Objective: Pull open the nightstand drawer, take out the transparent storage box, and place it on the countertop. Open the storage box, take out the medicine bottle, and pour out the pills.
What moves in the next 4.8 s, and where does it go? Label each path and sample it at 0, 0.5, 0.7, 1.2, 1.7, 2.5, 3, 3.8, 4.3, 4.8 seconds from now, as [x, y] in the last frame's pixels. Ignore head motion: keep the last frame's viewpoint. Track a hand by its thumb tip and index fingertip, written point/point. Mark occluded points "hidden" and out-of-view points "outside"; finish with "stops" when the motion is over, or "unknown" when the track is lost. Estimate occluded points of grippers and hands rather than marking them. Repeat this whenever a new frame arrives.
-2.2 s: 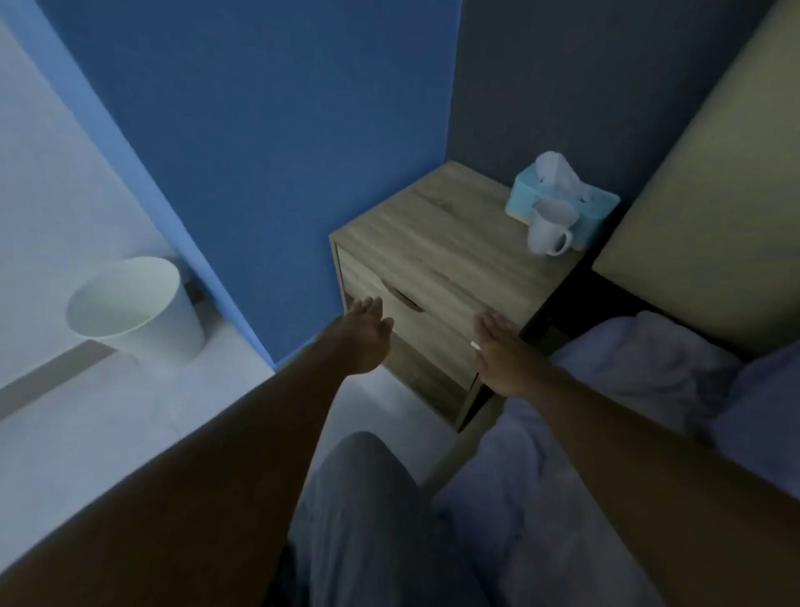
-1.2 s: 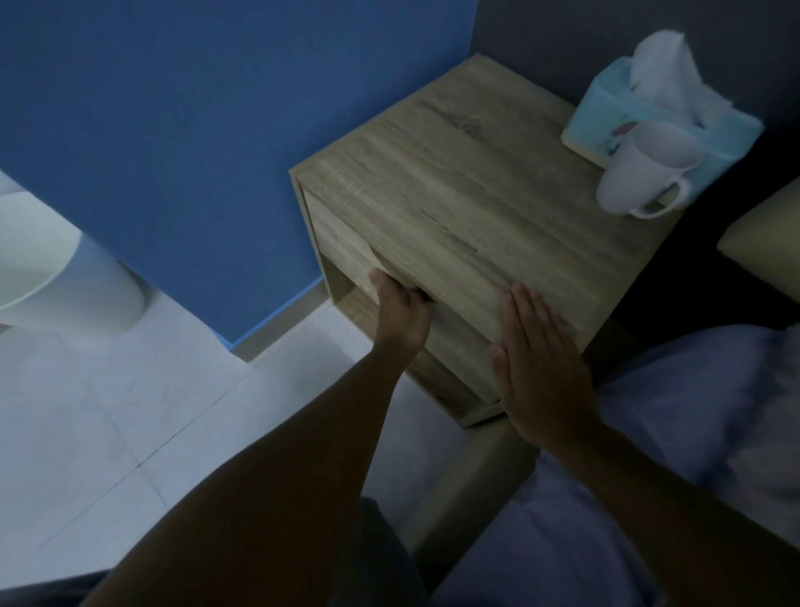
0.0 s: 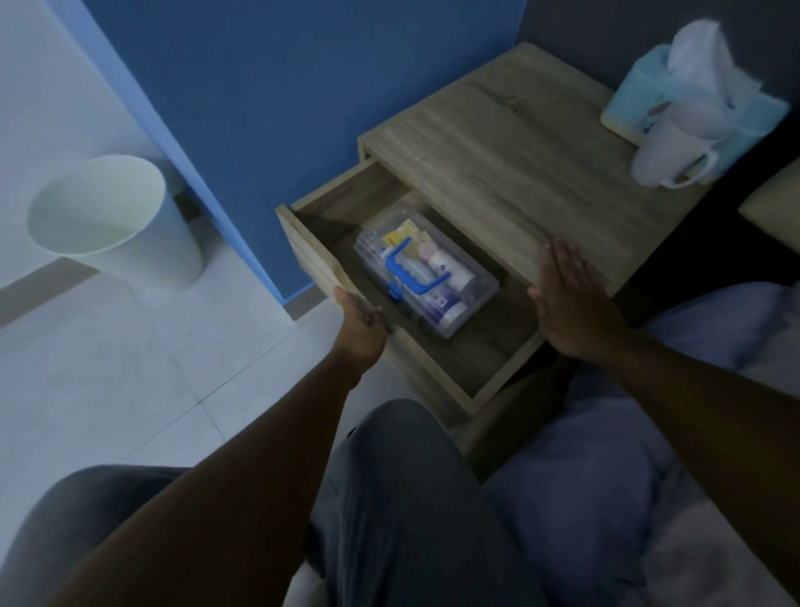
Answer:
wooden nightstand drawer: [394, 307] [386, 316] [423, 317] stops
transparent storage box with blue handle: [425, 272] [425, 272] [425, 272] [425, 272] [408, 273] [432, 129] [439, 123] [444, 102] [447, 102] [440, 96]
left hand: [383, 311]/[344, 281] [375, 318]/[336, 287] [384, 302]/[311, 241] [375, 254]/[366, 220] [371, 233]/[365, 232] [363, 61]/[356, 42] [386, 55]/[384, 66] [391, 90]/[365, 69] [404, 140]/[392, 129] [411, 109]/[402, 130]
right hand: [533, 289]/[550, 247] [534, 288]/[551, 248] [487, 312]/[506, 264] [430, 305]/[482, 275] [433, 303]/[481, 285] [466, 137]/[513, 117] [473, 128]/[505, 110] [484, 126]/[522, 90] [501, 164]/[528, 98] [460, 128]/[503, 77]

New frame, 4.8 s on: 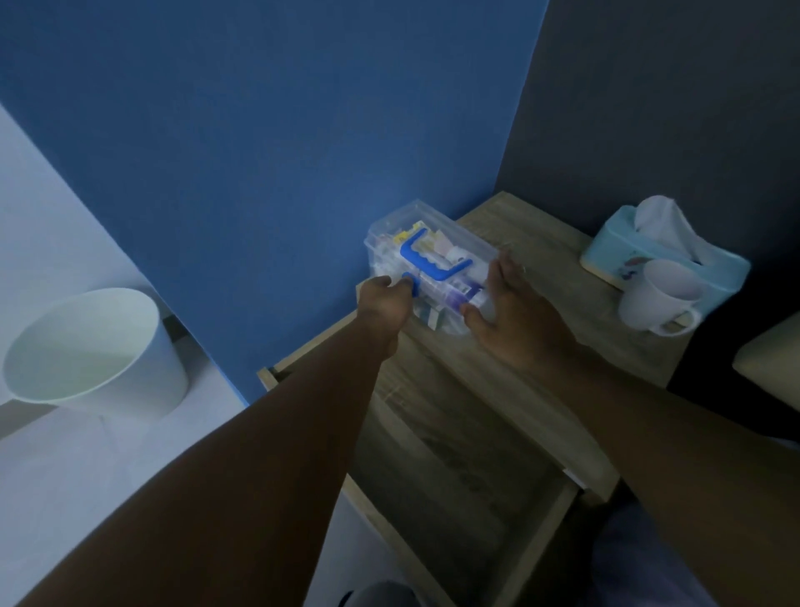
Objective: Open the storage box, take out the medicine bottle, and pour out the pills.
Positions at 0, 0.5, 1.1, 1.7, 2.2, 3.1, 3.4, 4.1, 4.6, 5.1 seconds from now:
small clear pill jar: hidden hidden hidden hidden hidden [440, 249] [448, 239] [528, 273] [596, 324] [581, 333]
pink jar cap: [441, 244] [441, 244] [441, 244] [441, 244] [441, 244] [441, 246] [449, 236] [534, 268] [606, 319] [590, 329]
left hand: [410, 275]/[400, 286] [411, 274]/[414, 283] [400, 327]/[388, 283] [408, 319]/[411, 255] [404, 314]/[411, 254] [409, 310]/[410, 251] [406, 308]/[409, 254] [510, 264]/[543, 271] [578, 303]/[613, 323] [565, 316]/[589, 332]
right hand: [459, 301]/[494, 254] [451, 322]/[494, 253] [454, 313]/[491, 254] [557, 223]/[552, 180] [550, 246]/[569, 203] [433, 246]/[431, 239] [444, 238]/[440, 229] [542, 279]/[527, 247] [618, 321]/[595, 284] [594, 337]/[575, 293]

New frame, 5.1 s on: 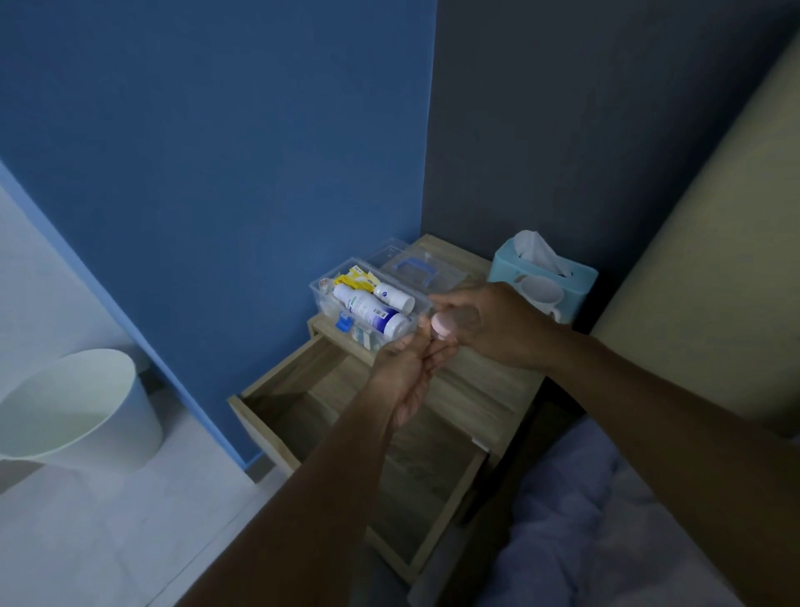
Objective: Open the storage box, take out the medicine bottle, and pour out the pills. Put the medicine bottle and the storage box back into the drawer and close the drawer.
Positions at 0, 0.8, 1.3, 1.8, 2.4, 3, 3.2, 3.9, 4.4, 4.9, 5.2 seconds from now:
small clear pill jar: [439, 328] [435, 347] [443, 356] [466, 355] stops
pink jar cap: [442, 324] [467, 314] [490, 370] [496, 369] stops
white mug: [539, 297] [539, 297] [539, 297] [539, 297] [539, 297] [539, 297] [531, 298] [524, 304] [502, 316] [505, 326] [504, 324]
left hand: [429, 319]/[450, 328] [421, 344]/[431, 333] [451, 358]/[445, 345] [468, 349]/[465, 343] [454, 366]/[445, 343] [444, 385]/[435, 360] [445, 384]/[436, 359] stops
right hand: [438, 328]/[431, 303] [463, 328]/[457, 296] [480, 377]/[486, 359] [491, 375]/[501, 366] [490, 384]/[509, 362] [521, 345]/[521, 326] [520, 307]/[539, 281] [506, 299]/[548, 278] [484, 318]/[516, 290] [488, 330]/[523, 298] [483, 332]/[516, 305]

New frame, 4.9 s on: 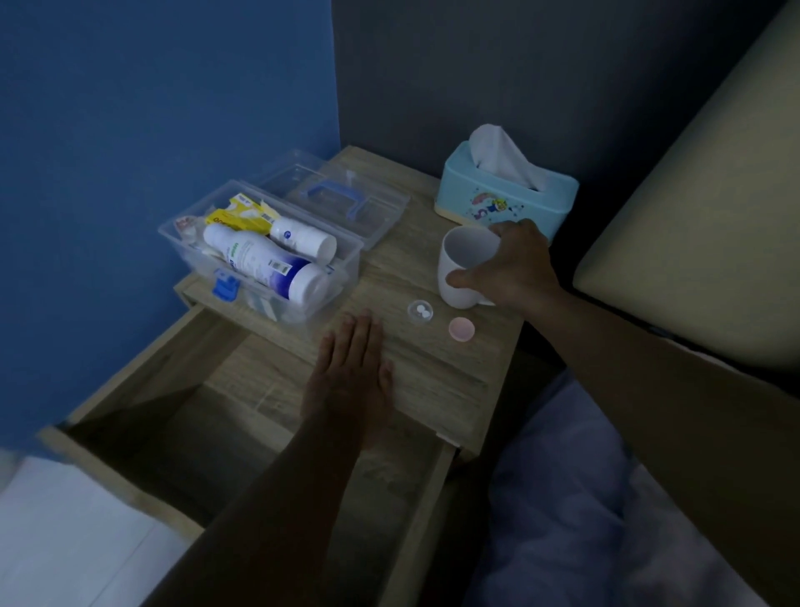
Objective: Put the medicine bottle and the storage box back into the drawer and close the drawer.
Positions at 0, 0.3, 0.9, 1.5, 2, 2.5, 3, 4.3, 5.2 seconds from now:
transparent storage box with blue handle: [261, 254] [261, 254] [261, 254] [256, 253] [228, 252] [232, 248] [246, 248] [238, 249] [252, 262]
left hand: [390, 358]/[378, 316] [390, 358]/[376, 315] [256, 369]/[248, 334] [226, 305]/[199, 238] [218, 320]/[189, 264] [232, 305]/[220, 279] [217, 274]/[202, 259] [168, 269]/[161, 239] [178, 229]/[169, 230]
right hand: [446, 275]/[491, 224] [439, 279]/[482, 235] [375, 241]/[370, 253] [363, 191]/[374, 157] [321, 260]/[305, 219] [266, 286]/[268, 253] [282, 289]/[280, 254] [270, 267]/[298, 217] [307, 268]/[329, 235]

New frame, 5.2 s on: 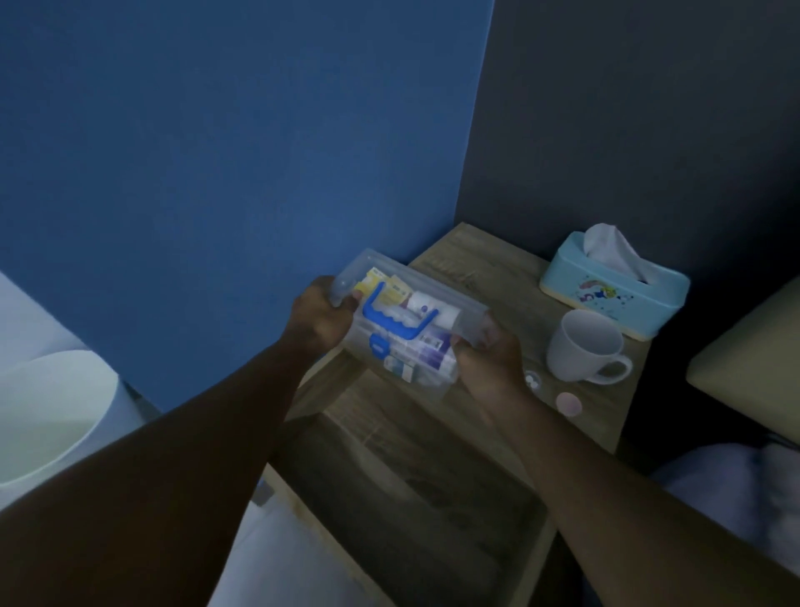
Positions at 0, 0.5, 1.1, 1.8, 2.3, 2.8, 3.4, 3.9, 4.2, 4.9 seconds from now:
wooden nightstand drawer: [400, 488] [400, 488] [400, 488] [400, 488] [400, 488] [400, 488] [380, 504] [406, 462] [416, 448] [432, 442]
transparent storage box with blue handle: [406, 323] [393, 398] [391, 488] [402, 481] [403, 493] [403, 493] [403, 493] [403, 493] [403, 493] hidden
left hand: [357, 292]/[344, 290] [339, 349]/[310, 341] [336, 460]/[329, 447] [344, 455]/[339, 432] [348, 495]/[366, 466] [345, 551]/[282, 489] [354, 514]/[312, 479] [400, 462]/[356, 435] [423, 431]/[378, 410] [443, 421]/[398, 394]
right hand: [452, 334]/[469, 308] [449, 436]/[486, 392] [440, 538]/[486, 488] [446, 525]/[466, 492] [472, 506]/[469, 472] [528, 500]/[538, 455] [529, 485]/[535, 457] [531, 487]/[530, 452] stops

